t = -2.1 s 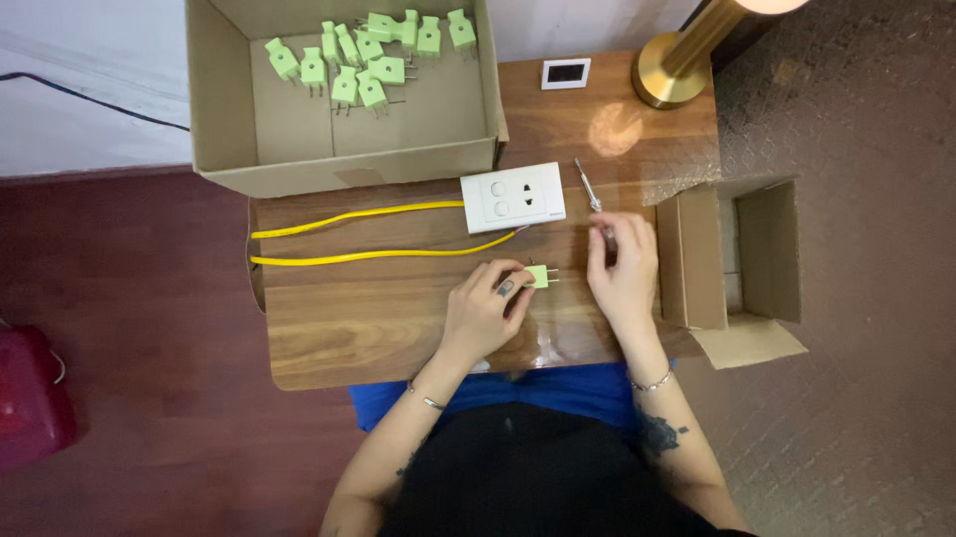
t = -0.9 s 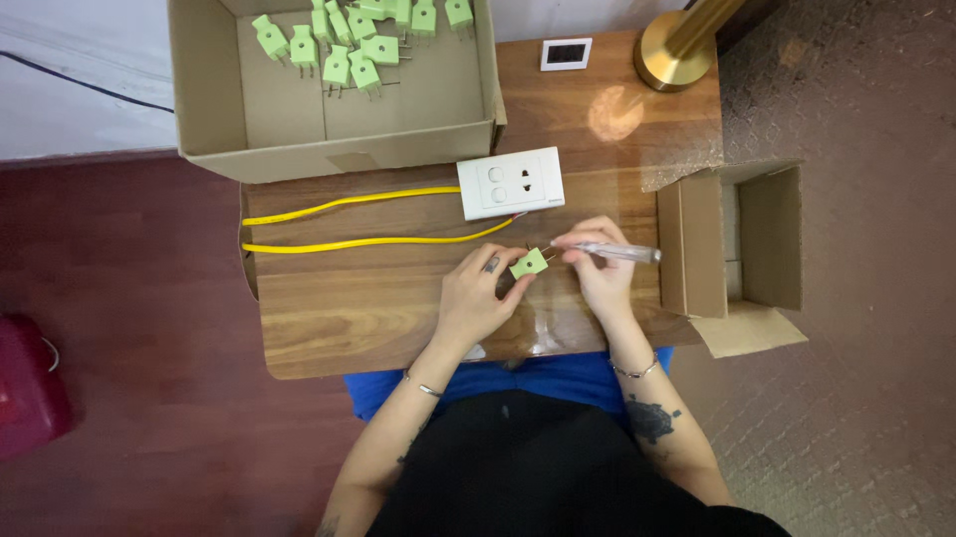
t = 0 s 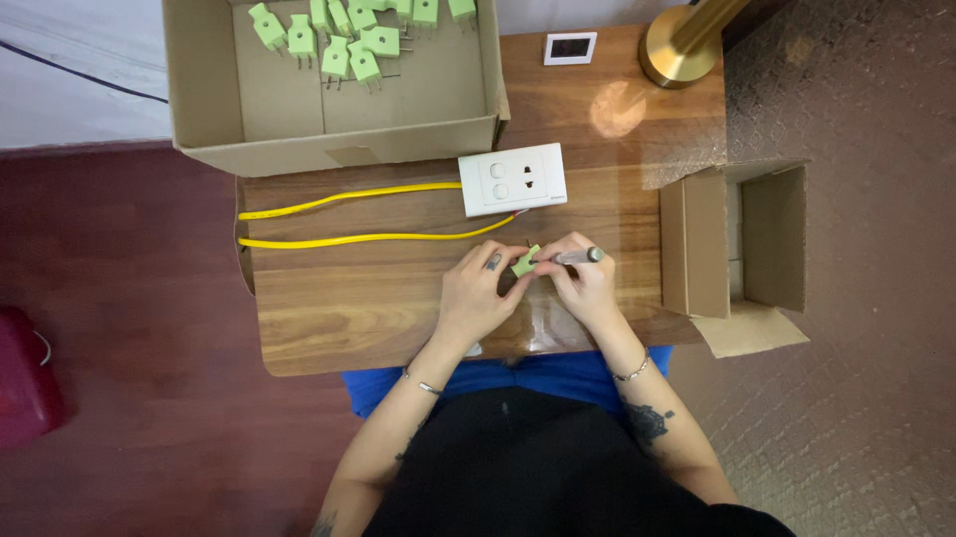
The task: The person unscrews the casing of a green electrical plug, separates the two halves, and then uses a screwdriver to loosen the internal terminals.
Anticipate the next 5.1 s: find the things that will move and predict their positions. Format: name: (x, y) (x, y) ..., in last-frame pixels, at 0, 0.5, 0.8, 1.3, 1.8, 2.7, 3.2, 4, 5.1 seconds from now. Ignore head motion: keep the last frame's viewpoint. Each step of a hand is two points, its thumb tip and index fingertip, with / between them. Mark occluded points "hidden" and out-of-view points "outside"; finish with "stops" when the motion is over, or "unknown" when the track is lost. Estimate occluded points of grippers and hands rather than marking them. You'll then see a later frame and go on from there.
clear-handled tester screwdriver: (568, 258) (562, 260) (553, 266) (586, 235) (569, 243) (605, 193) stops
green two-pin plug: (526, 263) (525, 262) (525, 262) (530, 263) (528, 265) (533, 265) (531, 264) (532, 267) (519, 237)
left hand: (531, 276)/(526, 254) (531, 275)/(526, 256) (529, 275)/(527, 254) (530, 276)/(528, 255) (528, 278)/(528, 254) (529, 278)/(530, 255) (520, 280)/(527, 263) (524, 278)/(529, 262) (517, 253)/(513, 235)
right hand: (531, 262)/(535, 263) (529, 262)/(536, 263) (527, 265)/(532, 263) (558, 240)/(565, 235) (533, 251)/(546, 241) (596, 213)/(601, 182) (545, 268)/(542, 248) (544, 263)/(541, 255) (539, 246)/(539, 246)

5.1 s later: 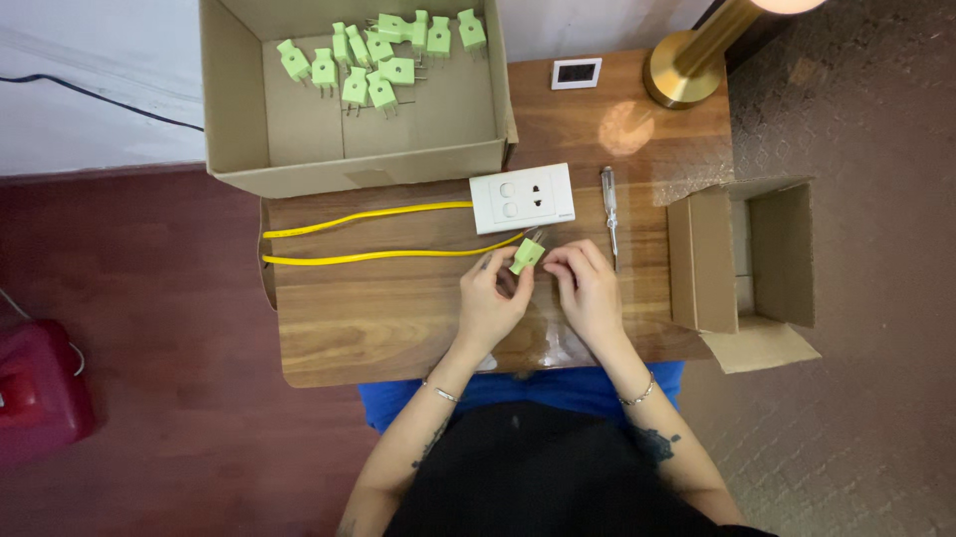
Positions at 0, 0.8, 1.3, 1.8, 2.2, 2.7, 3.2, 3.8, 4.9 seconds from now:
clear-handled tester screwdriver: (611, 213) (611, 213) (611, 213) (611, 213) (611, 213) (611, 213) (613, 207) (614, 262) (575, 282)
right hand: (547, 263)/(547, 263) (535, 264)/(541, 265) (531, 265)/(542, 264) (533, 263)/(543, 263) (543, 258)/(547, 258) (565, 243)/(570, 241) (603, 199)/(620, 178) (621, 268)/(626, 258) (588, 294)/(583, 283)

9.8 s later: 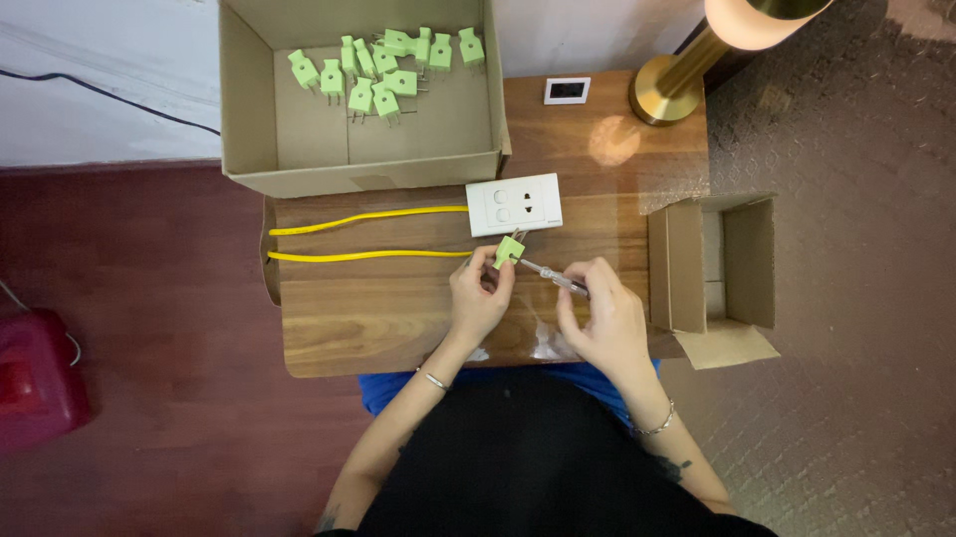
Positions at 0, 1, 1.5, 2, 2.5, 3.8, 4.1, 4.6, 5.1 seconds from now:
clear-handled tester screwdriver: (556, 277) (553, 281) (548, 280) (545, 279) (549, 282) (548, 279) (548, 283) (553, 281) (591, 261)
right hand: (564, 293)/(565, 279) (567, 300)/(559, 293) (567, 299)/(555, 293) (560, 298)/(552, 292) (552, 295)/(558, 288) (550, 291)/(559, 282) (548, 288)/(562, 286) (553, 285)/(571, 288) (598, 271)/(609, 271)

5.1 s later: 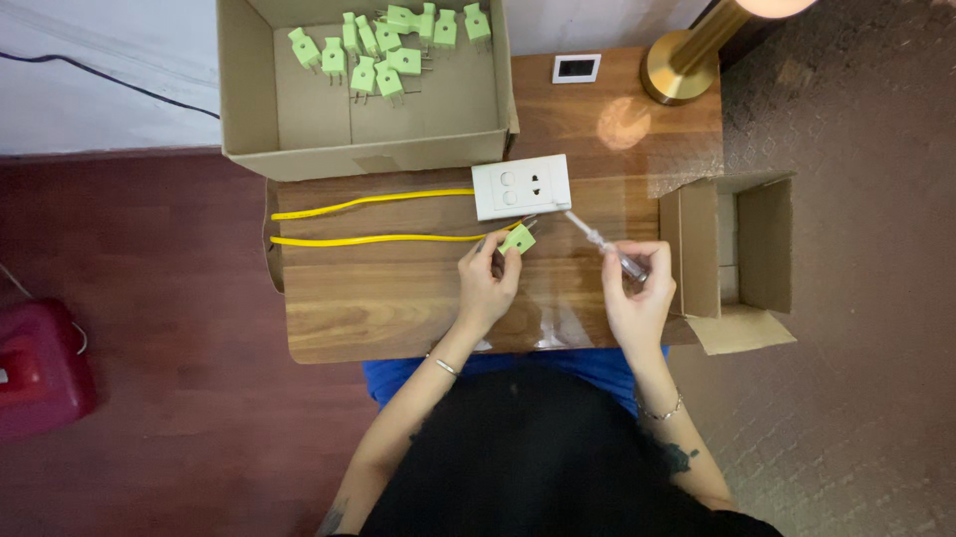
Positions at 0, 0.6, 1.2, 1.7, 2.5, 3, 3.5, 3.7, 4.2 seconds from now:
clear-handled tester screwdriver: (600, 242) (594, 207) stops
green two-pin plug: (517, 240) (520, 242) (521, 248) (594, 266) hidden hidden (714, 303) stops
left hand: (512, 250)/(513, 241) (514, 255)/(514, 241) (518, 258)/(516, 245) (595, 279)/(590, 256) (732, 312)/(727, 319) (763, 309)/(764, 306) (450, 67)/(462, 72) (422, 58)/(435, 51) (455, 21)/(469, 14)
right hand: (608, 252)/(620, 252) (591, 220)/(605, 222) (591, 225)/(606, 216) (620, 221)/(632, 206) (625, 220)/(635, 207) (621, 220)/(625, 211) (616, 225)/(611, 222) stops

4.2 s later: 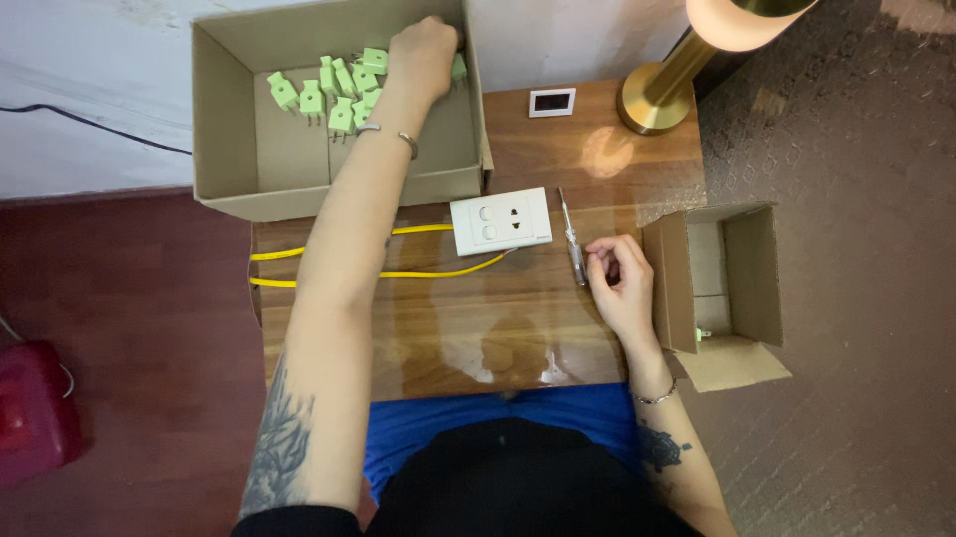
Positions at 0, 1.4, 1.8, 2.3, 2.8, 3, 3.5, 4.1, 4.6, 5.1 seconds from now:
clear-handled tester screwdriver: (571, 237) (571, 237) (571, 237) (571, 237) (571, 237) (571, 237) (571, 237) (570, 236) (573, 241) (601, 257)
green two-pin plug: (459, 69) (499, 289) (510, 291) (517, 290) stops
left hand: (428, 61)/(443, 54) (506, 311)/(499, 274) (525, 306)/(503, 282) (523, 303)/(514, 278) (513, 298)/(517, 290) (509, 297)/(511, 298) (522, 301)/(514, 272) (519, 298)/(515, 275) stops
right hand: (595, 255)/(588, 255) (590, 258)/(586, 253) (588, 258)/(584, 251) (589, 256)/(585, 250) (589, 255)/(585, 251) (589, 256)/(585, 251) (588, 256)/(583, 250) (577, 260)/(583, 255) (572, 261)/(588, 260) (593, 261)/(609, 258)

